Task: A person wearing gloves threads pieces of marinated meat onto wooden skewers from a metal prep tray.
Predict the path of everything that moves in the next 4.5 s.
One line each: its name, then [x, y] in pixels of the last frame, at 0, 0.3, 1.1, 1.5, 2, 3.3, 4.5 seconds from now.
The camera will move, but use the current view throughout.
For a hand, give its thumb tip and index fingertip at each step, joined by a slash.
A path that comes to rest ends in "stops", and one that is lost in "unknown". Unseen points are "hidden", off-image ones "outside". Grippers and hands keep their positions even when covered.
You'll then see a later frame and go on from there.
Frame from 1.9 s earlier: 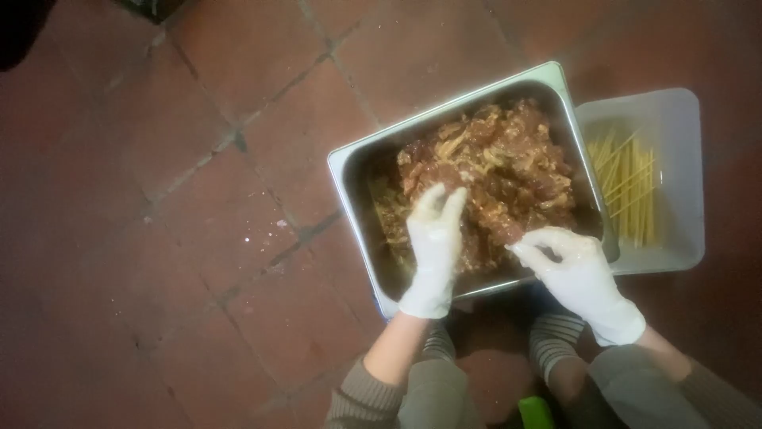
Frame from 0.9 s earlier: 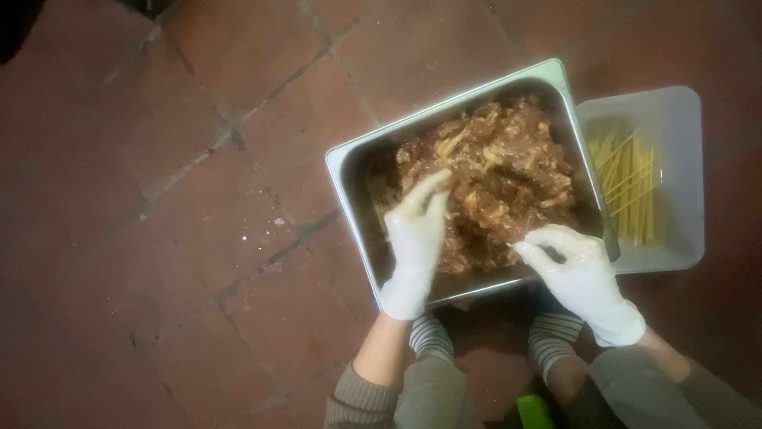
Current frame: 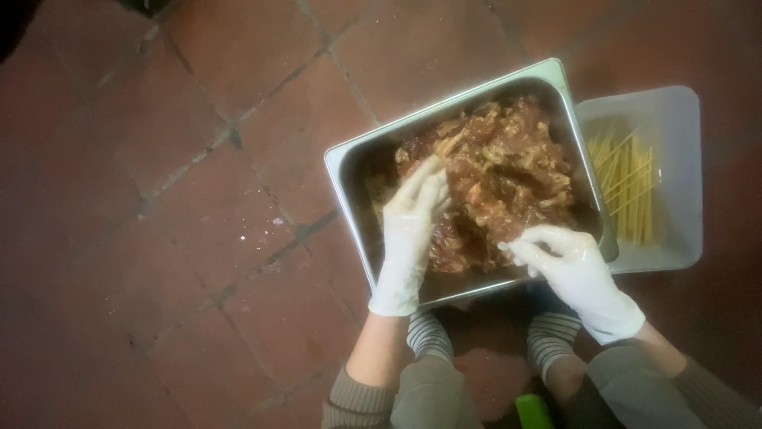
wooden skewer loaded with meat: [480, 211] [482, 215] [482, 207] [481, 205] [484, 208] [481, 206] [497, 209]
left hand: [445, 174]/[444, 163] [452, 173]/[453, 168] [493, 205]/[501, 202] [499, 193]/[457, 153] [479, 186]/[474, 163] [473, 190]/[478, 188] [463, 171]/[455, 150]
right hand: [515, 247]/[512, 250] [509, 252]/[509, 255] [509, 251]/[507, 253] [501, 244]/[504, 243] [503, 244]/[503, 246] [501, 259]/[504, 267] [536, 256]/[532, 257]

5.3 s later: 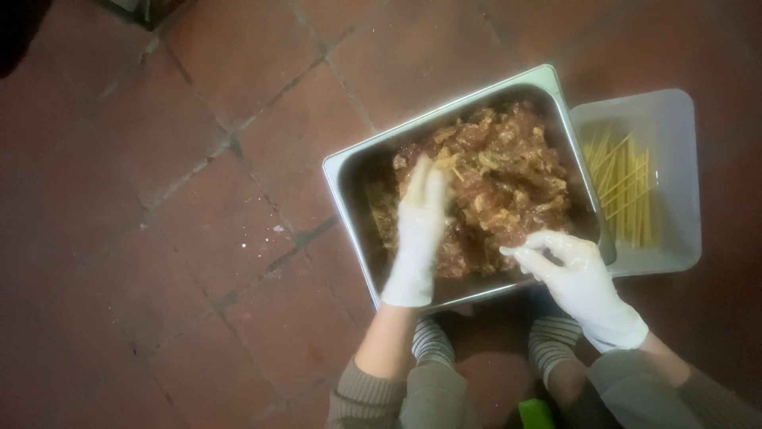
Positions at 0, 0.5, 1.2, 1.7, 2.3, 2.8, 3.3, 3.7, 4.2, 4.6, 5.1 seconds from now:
wooden skewer loaded with meat: [486, 211] [484, 211] [481, 216] [478, 218] [480, 208] [491, 215] [514, 205] [504, 205] [508, 198] [497, 209] [499, 206]
left hand: [442, 168]/[425, 151] [435, 173]/[439, 154] [444, 183]/[453, 167] [473, 194]/[461, 159] [496, 187]/[492, 198] [486, 192]/[470, 174] [420, 161]/[444, 181] [448, 171]/[463, 159] [461, 156]/[453, 130] [450, 165]/[464, 151] [446, 191]/[475, 164]
right hand: [512, 251]/[513, 253] [518, 256]/[520, 253] [511, 263]/[512, 263] [497, 254]/[499, 265] [494, 253]/[498, 263] [508, 258]/[513, 262] [528, 248]/[531, 262] [535, 253]/[540, 268] [540, 248]/[542, 260] [532, 254]/[533, 263] [524, 258]/[522, 261]

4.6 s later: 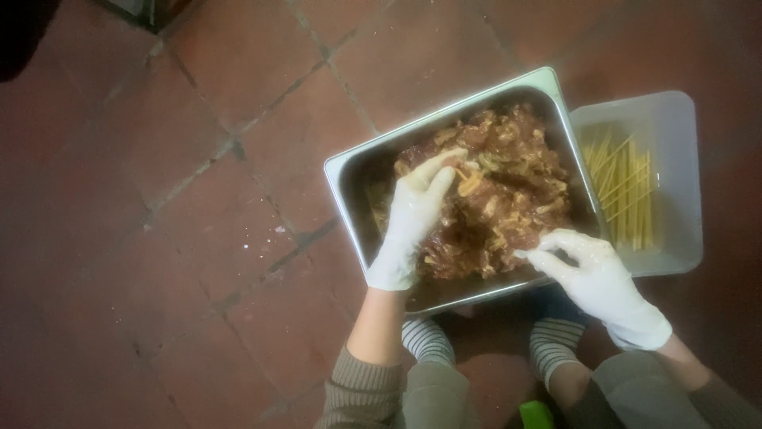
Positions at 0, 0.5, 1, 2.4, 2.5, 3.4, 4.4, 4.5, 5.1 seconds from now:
wooden skewer loaded with meat: [497, 211] [498, 208] [488, 211] [485, 218] [485, 217] [470, 216] [473, 208] [469, 206] [453, 213]
left hand: [449, 167]/[463, 154] [446, 193]/[474, 166] [443, 171]/[440, 154] [442, 178]/[443, 154] [441, 178]/[440, 154] [455, 178]/[469, 176] [489, 209]/[478, 189] [472, 197]/[465, 180] [433, 210]/[438, 172]
right hand: [531, 256]/[532, 265] [524, 261]/[521, 263] [523, 259]/[520, 259] [520, 260]/[525, 269] [521, 261]/[522, 266] [492, 265]/[489, 257] [484, 252]/[489, 244] [482, 254]/[485, 246] [482, 254]/[479, 259]

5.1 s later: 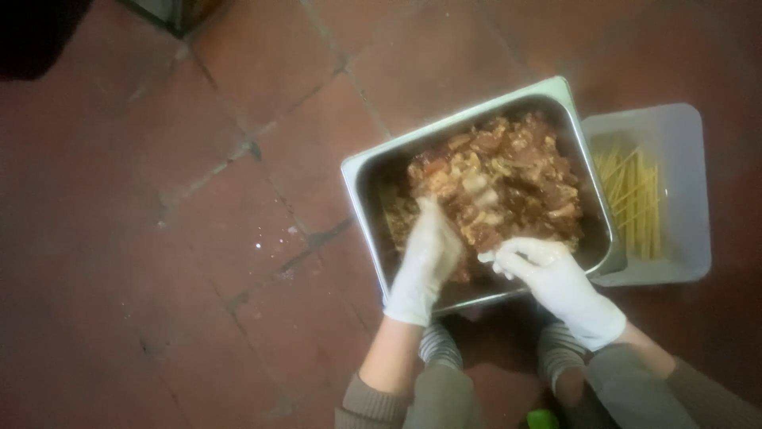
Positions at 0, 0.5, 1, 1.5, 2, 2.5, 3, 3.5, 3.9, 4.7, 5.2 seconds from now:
wooden skewer loaded with meat: [469, 214] [432, 226] hidden hidden hidden hidden hidden hidden hidden hidden hidden
thin wooden skewer: hidden hidden hidden hidden hidden [636, 178] [657, 180] [630, 199] [625, 203] [638, 221] [530, 200]
left hand: [453, 209]/[456, 175] [341, 207]/[329, 182] [406, 210]/[404, 195] [409, 180]/[411, 168] [477, 217]/[475, 202] [503, 191]/[508, 185] [517, 201]/[526, 180] [486, 163]/[502, 131] [525, 229]/[532, 207] [509, 147]/[528, 138] [501, 199]/[497, 170]
right hand: [496, 257]/[493, 261] [462, 262]/[456, 257] [621, 214]/[624, 204] [569, 217]/[572, 218] [563, 184]/[568, 189] [620, 191]/[623, 193] [638, 195]/[639, 201] [623, 212]/[628, 208] [633, 212]/[624, 210] [652, 248]/[643, 227] [560, 238]/[543, 211]

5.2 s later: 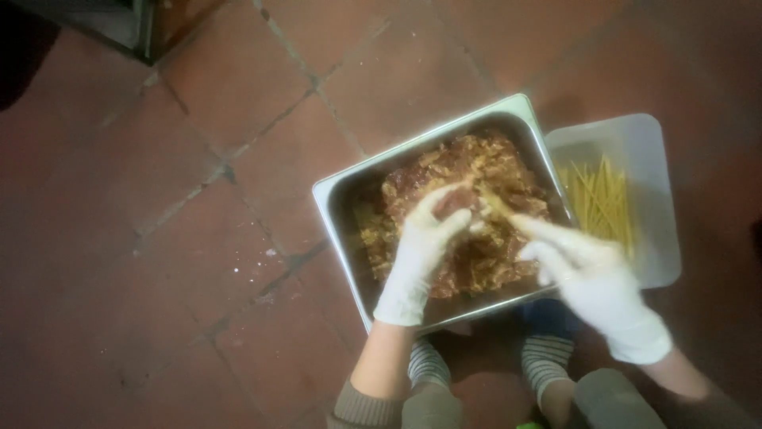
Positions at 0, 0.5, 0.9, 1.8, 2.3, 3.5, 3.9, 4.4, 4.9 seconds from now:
thin wooden skewer: [505, 211] [488, 230] [483, 233] [477, 228] [485, 226] [483, 230] [473, 229] [466, 237] [474, 219]
reddish marinated meat slice: [455, 201] [446, 210] [446, 220] [449, 207] [459, 215] [467, 229] [465, 224] [466, 238] [500, 245]
left hand: [474, 212]/[470, 183] [456, 216]/[458, 201] [445, 228]/[464, 195] [444, 205]/[437, 184] [482, 219]/[448, 192] [465, 229]/[473, 208] [426, 197]/[446, 187] [452, 217]/[466, 209] [506, 232]/[515, 229]
right hand: [536, 247]/[518, 221] [512, 257]/[498, 230] [513, 257]/[497, 238] [506, 257]/[496, 237] [503, 251]/[494, 231] [502, 256]/[497, 236] [500, 254]/[493, 242] [487, 265]/[479, 254] [503, 263]/[500, 252]

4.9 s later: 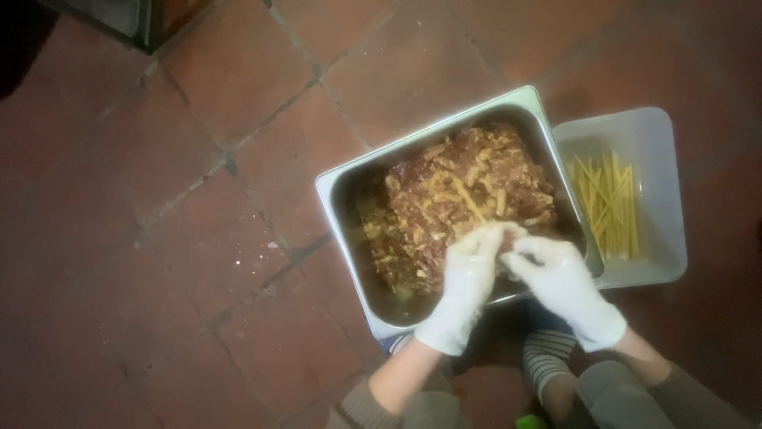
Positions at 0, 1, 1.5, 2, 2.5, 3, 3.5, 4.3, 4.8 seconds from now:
thin wooden skewer: [479, 216] [516, 200] [487, 221] [488, 222] [482, 225] [483, 228] [484, 208] [544, 185] [491, 217]
reddish marinated meat slice: [505, 242] [537, 232] [518, 242] [513, 244] [511, 247] [508, 248] [507, 238] [554, 215] [520, 239]
pale fatty meat piece: hidden [464, 186] [448, 183] [452, 186] [449, 194] [455, 198] [491, 214] [548, 197] [500, 228]
left hand: [512, 229]/[520, 226] [463, 187]/[468, 204] [452, 195]/[453, 179] [445, 188]/[431, 165] [449, 195]/[447, 171] [451, 203]/[461, 184] [489, 218]/[462, 182] [490, 184]/[499, 181] [468, 198]/[454, 162]
right hand: [507, 260]/[504, 249] [539, 251]/[535, 259] [526, 263]/[524, 251] [518, 263]/[517, 273] [518, 266]/[518, 261] [510, 266]/[512, 259] [511, 255]/[511, 265] [556, 236]/[539, 228] [523, 261]/[516, 266]

